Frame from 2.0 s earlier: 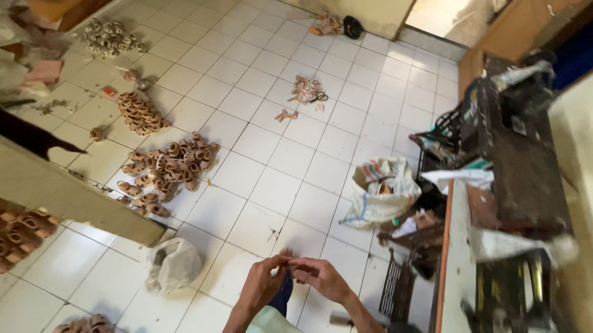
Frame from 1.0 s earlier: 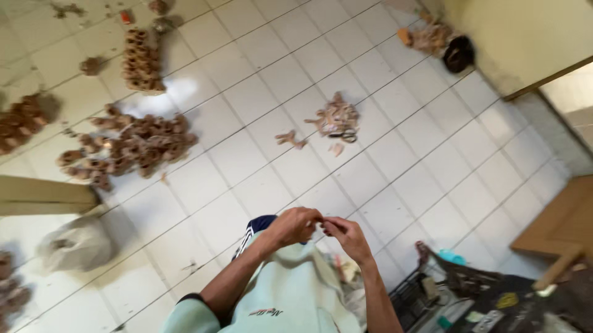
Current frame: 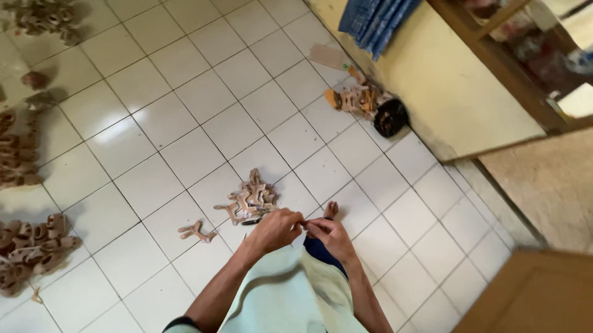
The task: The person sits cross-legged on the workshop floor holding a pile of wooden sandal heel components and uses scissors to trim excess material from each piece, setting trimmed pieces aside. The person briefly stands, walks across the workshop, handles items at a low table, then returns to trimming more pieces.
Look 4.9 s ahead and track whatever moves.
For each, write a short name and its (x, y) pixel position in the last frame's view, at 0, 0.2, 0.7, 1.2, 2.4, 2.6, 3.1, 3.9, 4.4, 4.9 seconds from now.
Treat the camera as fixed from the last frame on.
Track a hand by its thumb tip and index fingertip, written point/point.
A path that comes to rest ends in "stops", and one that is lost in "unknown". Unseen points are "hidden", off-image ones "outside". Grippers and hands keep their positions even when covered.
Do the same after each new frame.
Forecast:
green lighter: (346, 67) (346, 67) (346, 67) (346, 67) (326, 68) (344, 62) (410, 39) (466, 36) (470, 26) hidden
left hand: (298, 230)/(300, 227) (312, 202)/(311, 199) (349, 139)/(347, 133) (357, 76)/(357, 72) (318, 75)/(314, 69) (325, 71)/(322, 66) (363, 60)/(361, 55) (346, 97)/(342, 99) (367, 71)/(363, 72) (359, 114)/(355, 113)
right hand: (310, 226)/(305, 225) (319, 202)/(315, 202) (350, 133)/(345, 136) (367, 77)/(364, 81) (322, 68)/(324, 66) (322, 73)/(320, 74) (410, 41)/(416, 38) (462, 33)/(469, 35) (401, 48)/(411, 47) (363, 110)/(358, 118)

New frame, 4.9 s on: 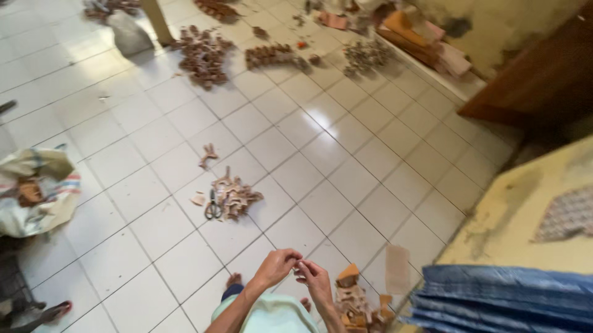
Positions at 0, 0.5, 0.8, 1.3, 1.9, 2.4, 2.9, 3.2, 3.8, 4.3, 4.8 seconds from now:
scissors with wrapped handle: (213, 207) (213, 207) (213, 207) (213, 207) (213, 207) (213, 207) (218, 212) (221, 215) (240, 198) (225, 227) (214, 221)
tan sandal upper with braided strap: (225, 183) (225, 183) (225, 183) (225, 183) (225, 183) (225, 183) (225, 183) (225, 183) (225, 183) (235, 188) (215, 176)
left hand: (296, 258)/(300, 256) (138, 259)/(140, 250) (98, 247)/(102, 242) (107, 180)/(113, 176) (173, 156)/(180, 156) (206, 176)/(209, 175) (211, 175)/(216, 168) (211, 182)/(215, 180) (218, 179)/(219, 177) (230, 192)/(231, 185) (208, 184)/(216, 177)
right hand: (299, 260)/(293, 258) (152, 251)/(150, 253) (117, 254)/(120, 253) (102, 174)/(104, 179) (185, 165)/(184, 169) (205, 196)/(213, 193) (214, 209)/(223, 198) (213, 217)/(223, 208) (233, 206)/(240, 203) (215, 222)/(221, 223) (205, 213)/(209, 217)

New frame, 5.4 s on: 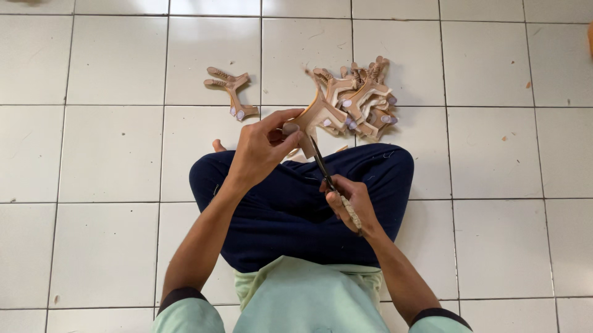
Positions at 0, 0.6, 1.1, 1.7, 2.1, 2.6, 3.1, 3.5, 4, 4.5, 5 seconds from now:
scissors with wrapped handle: (331, 183) (328, 176) (327, 176) (322, 170) (316, 176) (316, 178) (313, 177) (318, 169) (319, 163) (305, 165) (305, 174)
tan sandal upper with braided strap: (315, 116) (319, 120) (316, 114) (314, 106) (312, 121) (308, 124) (308, 134) (317, 144) (318, 146) (284, 145) (281, 135)
left hand: (299, 135)/(299, 110) (303, 140)/(303, 118) (299, 136)/(300, 126) (307, 147)/(306, 131) (320, 155)/(315, 133) (304, 135)/(306, 124) (292, 132)/(290, 121) (306, 144)/(301, 139) (306, 145)/(304, 142) (287, 138)/(285, 136) (288, 145)/(274, 118)
right hand: (329, 195)/(324, 193) (328, 195)/(326, 204) (329, 196)/(324, 201) (332, 189)/(321, 190) (331, 186)/(323, 197) (329, 183)/(321, 194) (325, 186)/(323, 201) (328, 174)/(315, 174) (333, 169)/(323, 178) (329, 182)/(323, 187) (330, 190)/(326, 190)

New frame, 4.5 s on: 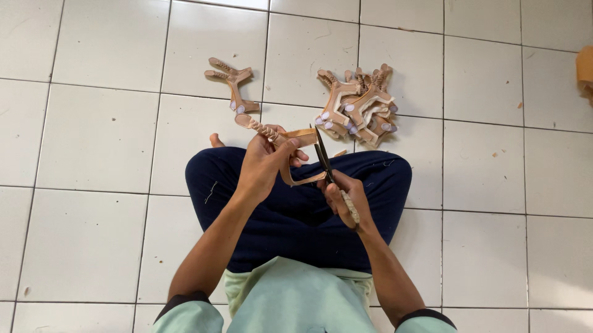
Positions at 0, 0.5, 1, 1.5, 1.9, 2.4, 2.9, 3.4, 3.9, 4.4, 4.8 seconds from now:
scissors with wrapped handle: (331, 174) (331, 183) (328, 190) (327, 189) (339, 175) (331, 168) (330, 172) (339, 166) (341, 163) (343, 165) (371, 215)
tan sandal upper with braided strap: (288, 145) (286, 135) (291, 142) (300, 155) (293, 147) (319, 142) (321, 147) (254, 90) (239, 87) stops
tan sandal upper with braided strap and white lining: (335, 97) (335, 97) (335, 97) (335, 97) (335, 97) (335, 97) (335, 97) (335, 97) (335, 97) (348, 85) (372, 180)
left hand: (292, 139)/(288, 136) (292, 146)/(279, 118) (296, 156)/(288, 132) (299, 154)/(295, 142) (291, 143)/(288, 124) (303, 140)/(302, 136) (306, 143)/(306, 141) (249, 84)/(243, 76) (329, 96)/(317, 86) (334, 92)/(333, 87) (359, 173)/(356, 169)
right hand: (331, 187)/(322, 190) (331, 195)/(325, 193) (323, 202)/(326, 207) (327, 200)/(319, 203) (334, 183)/(328, 193) (319, 171)/(316, 167) (321, 171)/(316, 179) (337, 168)/(329, 178) (345, 164)/(330, 174) (345, 169)/(328, 175) (386, 211)/(353, 219)

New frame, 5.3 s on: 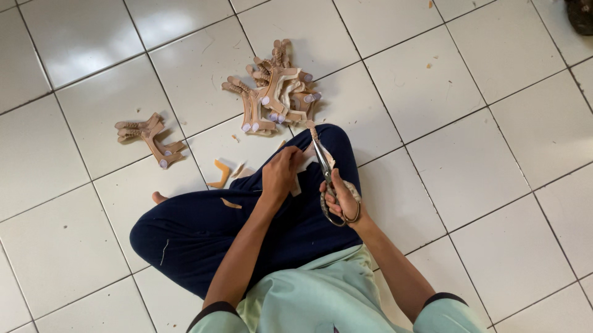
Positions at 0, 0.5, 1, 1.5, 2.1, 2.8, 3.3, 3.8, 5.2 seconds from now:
scissors with wrapped handle: (331, 179) (335, 183) (330, 186) (320, 182) (343, 199) (344, 194) (342, 178) (296, 195) (281, 191)
tan sandal upper with braided strap and white lining: (310, 155) (316, 156) (299, 157) (286, 160) (300, 148) (308, 147) (310, 145) (220, 168) (196, 159)
left hand: (300, 154)/(296, 151) (306, 155)/(302, 152) (282, 166)/(278, 158) (281, 161)/(277, 151) (309, 166)/(311, 160) (308, 149)/(304, 142) (314, 151)/(301, 151) (250, 162)/(241, 151) (224, 170)/(234, 154)
right hand: (338, 169)/(322, 190) (349, 169)/(324, 192) (317, 194)/(320, 184) (309, 198)/(322, 174) (349, 193)/(331, 205) (349, 188)/(333, 202) (350, 169)/(331, 184) (295, 202)/(290, 206) (282, 197)/(278, 203)

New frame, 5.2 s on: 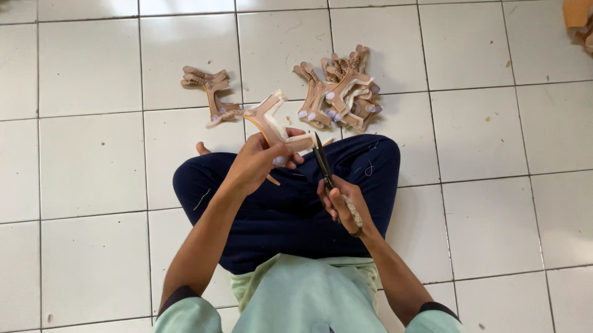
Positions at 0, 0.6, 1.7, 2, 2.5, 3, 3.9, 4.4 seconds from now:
scissors with wrapped handle: (331, 183) (321, 178) (316, 186) (315, 187) (314, 186) (319, 181) (321, 185) (323, 187)
tan sandal upper with braided strap and white lining: (271, 125) (268, 99) (289, 121) (289, 113) (284, 111) (293, 117) (292, 127) (295, 136)
left hand: (287, 145)/(298, 134) (265, 123)/(262, 100) (279, 137)/(281, 117) (280, 142)/(280, 121) (281, 145)/(276, 121) (297, 155)/(288, 127) (288, 142)/(285, 124) (289, 145)/(281, 114)
right hand: (335, 189)/(320, 194) (316, 184)/(314, 188) (312, 193)/(311, 202) (311, 193)/(309, 201) (314, 193)/(307, 196) (315, 183)/(308, 193) (316, 187)/(311, 197) (316, 191)/(312, 201)

